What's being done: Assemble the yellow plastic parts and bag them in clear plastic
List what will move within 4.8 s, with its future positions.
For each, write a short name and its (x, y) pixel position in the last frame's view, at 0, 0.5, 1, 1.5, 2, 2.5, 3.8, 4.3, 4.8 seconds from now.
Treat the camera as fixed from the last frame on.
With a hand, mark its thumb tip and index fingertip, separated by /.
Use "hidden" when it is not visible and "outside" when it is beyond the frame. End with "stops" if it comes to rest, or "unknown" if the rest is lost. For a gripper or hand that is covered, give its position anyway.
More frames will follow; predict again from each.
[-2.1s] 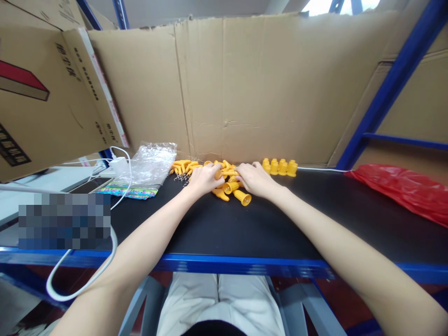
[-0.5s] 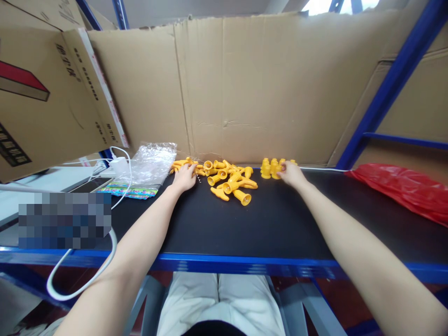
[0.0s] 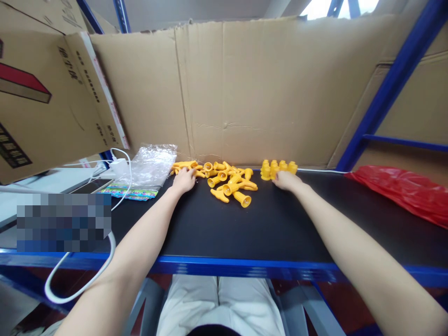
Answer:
yellow T-handle corkscrew: (190, 173) (195, 173) (200, 176) hidden hidden hidden hidden hidden hidden
yellow T-handle corkscrew: (246, 184) (246, 184) (244, 182) (246, 166) (224, 170) (222, 171) (222, 172) (220, 172) (219, 176)
yellow bell-shaped sleeve: (230, 189) (230, 189) (230, 189) (236, 180) (240, 177) (242, 173) (241, 174) (241, 175) (239, 170)
left hand: (195, 175)/(195, 171) (192, 179)/(193, 173) (196, 175)/(197, 172) (209, 169)/(215, 157) (223, 176)/(228, 165) (221, 176)/(223, 171) (220, 177)/(223, 174) (217, 176)/(219, 171) (225, 182)/(222, 180)

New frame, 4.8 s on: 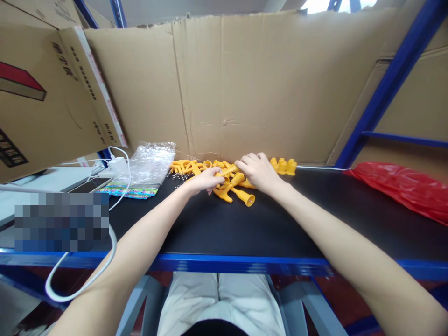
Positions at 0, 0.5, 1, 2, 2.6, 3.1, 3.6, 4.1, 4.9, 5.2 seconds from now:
yellow T-handle corkscrew: (218, 175) (203, 162) (187, 166) (185, 167) (183, 166) (183, 166) (184, 166) hidden hidden hidden
yellow bell-shaped sleeve: (238, 168) (260, 158) (257, 162) (256, 163) (292, 162) (291, 170) stops
yellow T-handle corkscrew: (223, 194) (223, 194) (223, 194) (223, 194) (223, 194) (223, 194) (223, 194) (223, 194) (222, 175) (220, 174)
left hand: (224, 180)/(221, 178) (209, 165)/(209, 169) (193, 160)/(194, 158) (192, 175)/(190, 169) (196, 173)/(190, 169) (196, 175)/(189, 169) (200, 182)/(193, 172) (195, 169)/(192, 167) (228, 181)/(226, 172) (221, 180)/(221, 174)
right hand: (242, 168)/(237, 167) (259, 161)/(256, 157) (256, 165)/(254, 162) (254, 166)/(253, 163) (289, 162)/(295, 162) (284, 176)/(290, 170) (283, 177)/(286, 174) (249, 175)/(245, 168) (241, 176)/(238, 173) (236, 179)/(234, 173)

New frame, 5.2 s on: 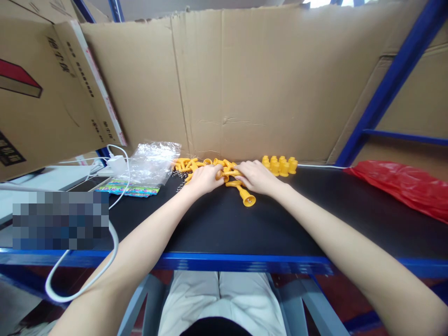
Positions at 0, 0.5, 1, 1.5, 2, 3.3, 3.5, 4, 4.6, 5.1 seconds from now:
yellow T-handle corkscrew: (221, 173) (220, 171) (220, 172) (220, 173) (218, 174) (186, 152) (187, 160) (187, 161) hidden hidden
yellow bell-shaped sleeve: (241, 173) (241, 171) (241, 172) (243, 172) (248, 168) (283, 168) stops
yellow T-handle corkscrew: (233, 184) (233, 184) (233, 184) (233, 184) (233, 184) (233, 184) (233, 184) (233, 184) (238, 175) (221, 162)
yellow bell-shaped sleeve: (247, 198) (247, 198) (247, 198) (247, 198) (247, 198) (247, 198) (247, 198) (247, 198) (250, 177) (242, 171)
left hand: (222, 178)/(222, 172) (222, 177)/(220, 174) (222, 178)/(219, 175) (222, 179)/(220, 176) (220, 179)/(217, 174) (191, 167)/(193, 152) (191, 171)/(194, 161) (197, 170)/(193, 159) (201, 160)/(202, 154) (224, 172)/(226, 163)
right hand: (237, 177)/(235, 171) (238, 175)/(236, 169) (238, 176)/(238, 173) (241, 173)/(239, 171) (247, 171)/(245, 169) (267, 169)/(273, 167) (256, 176)/(260, 177) (240, 189)/(238, 191) (247, 182)/(242, 176) (238, 172)/(234, 166)

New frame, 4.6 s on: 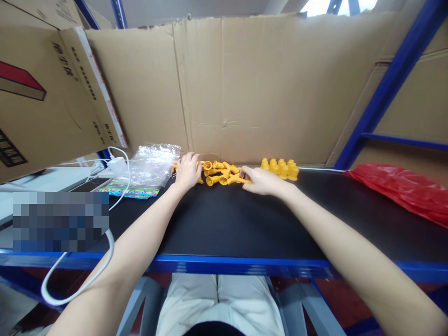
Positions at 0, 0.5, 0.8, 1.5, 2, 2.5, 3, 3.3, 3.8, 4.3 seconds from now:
yellow T-handle corkscrew: (237, 177) (220, 164) (219, 169) (221, 173) (221, 173) (211, 163) (184, 155) (181, 156) (182, 165) (183, 165)
yellow bell-shaped sleeve: (249, 179) (241, 173) (242, 174) (242, 174) (242, 175) (263, 161) (303, 177) (286, 177) (267, 175) (265, 171)
left hand: (201, 163)/(201, 156) (223, 175)/(225, 165) (221, 177)/(224, 170) (222, 178)/(222, 173) (222, 178)/(221, 174) (209, 169)/(207, 166) (186, 166)/(189, 156) (191, 165)/(186, 154) (191, 172)/(190, 164) (192, 170)/(191, 171)
right hand: (246, 185)/(241, 178) (237, 174)/(233, 169) (239, 178)/(239, 176) (240, 179)/(239, 173) (239, 180)/(239, 175) (258, 163)/(260, 160) (295, 174)/(302, 170) (282, 174)/(288, 173) (269, 171)/(270, 169) (244, 183)/(248, 188)

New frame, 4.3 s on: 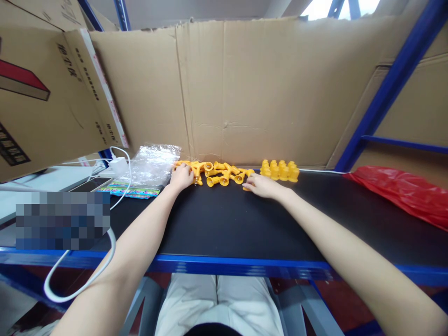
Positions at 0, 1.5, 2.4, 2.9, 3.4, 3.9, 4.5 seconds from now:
yellow T-handle corkscrew: (251, 188) (226, 172) (216, 168) (216, 171) (215, 171) (216, 173) (218, 175)
yellow bell-shaped sleeve: (250, 174) (247, 167) (244, 168) (242, 170) (240, 169) (241, 173) (241, 176)
left hand: (193, 171)/(192, 172) (226, 178)/(229, 163) (220, 173)/(219, 166) (220, 176)/(219, 169) (219, 175)/(218, 169) (219, 178)/(219, 170) (220, 179)/(221, 174)
right hand: (244, 184)/(248, 189) (238, 170)/(235, 165) (242, 168)/(242, 167) (244, 172)/(238, 166) (244, 173)/(238, 165) (243, 178)/(237, 172) (241, 180)/(234, 174)

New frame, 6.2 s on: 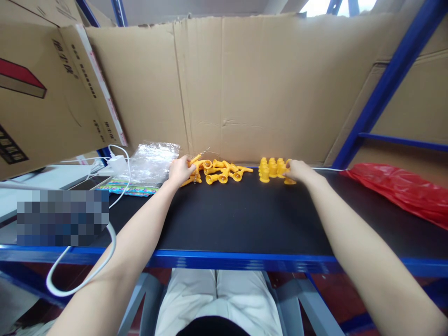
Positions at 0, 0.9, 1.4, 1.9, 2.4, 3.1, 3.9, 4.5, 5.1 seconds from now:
yellow T-handle corkscrew: (192, 162) (179, 157) (182, 162) (183, 162) hidden hidden hidden hidden hidden
yellow bell-shaped sleeve: (289, 175) (276, 172) (274, 173) (273, 172) hidden hidden (274, 175) hidden hidden
yellow corkscrew with sleeve: hidden hidden hidden hidden (208, 164) (208, 164) (205, 165) (215, 151) (217, 165)
left hand: (192, 166)/(191, 162) (180, 169)/(185, 158) (183, 168)/(187, 167) (198, 168)/(201, 160) (207, 173)/(210, 168) (203, 175)/(211, 170) (198, 170)/(205, 169) (210, 167)/(210, 150) (208, 168)/(209, 162)
right hand: (284, 175)/(285, 170) (284, 166)/(279, 162) (274, 162)/(272, 161) (267, 163)/(265, 163) (258, 169)/(257, 170) (240, 170)/(237, 163) (208, 165)/(206, 165) (228, 158)/(222, 150) (223, 171)/(224, 168)

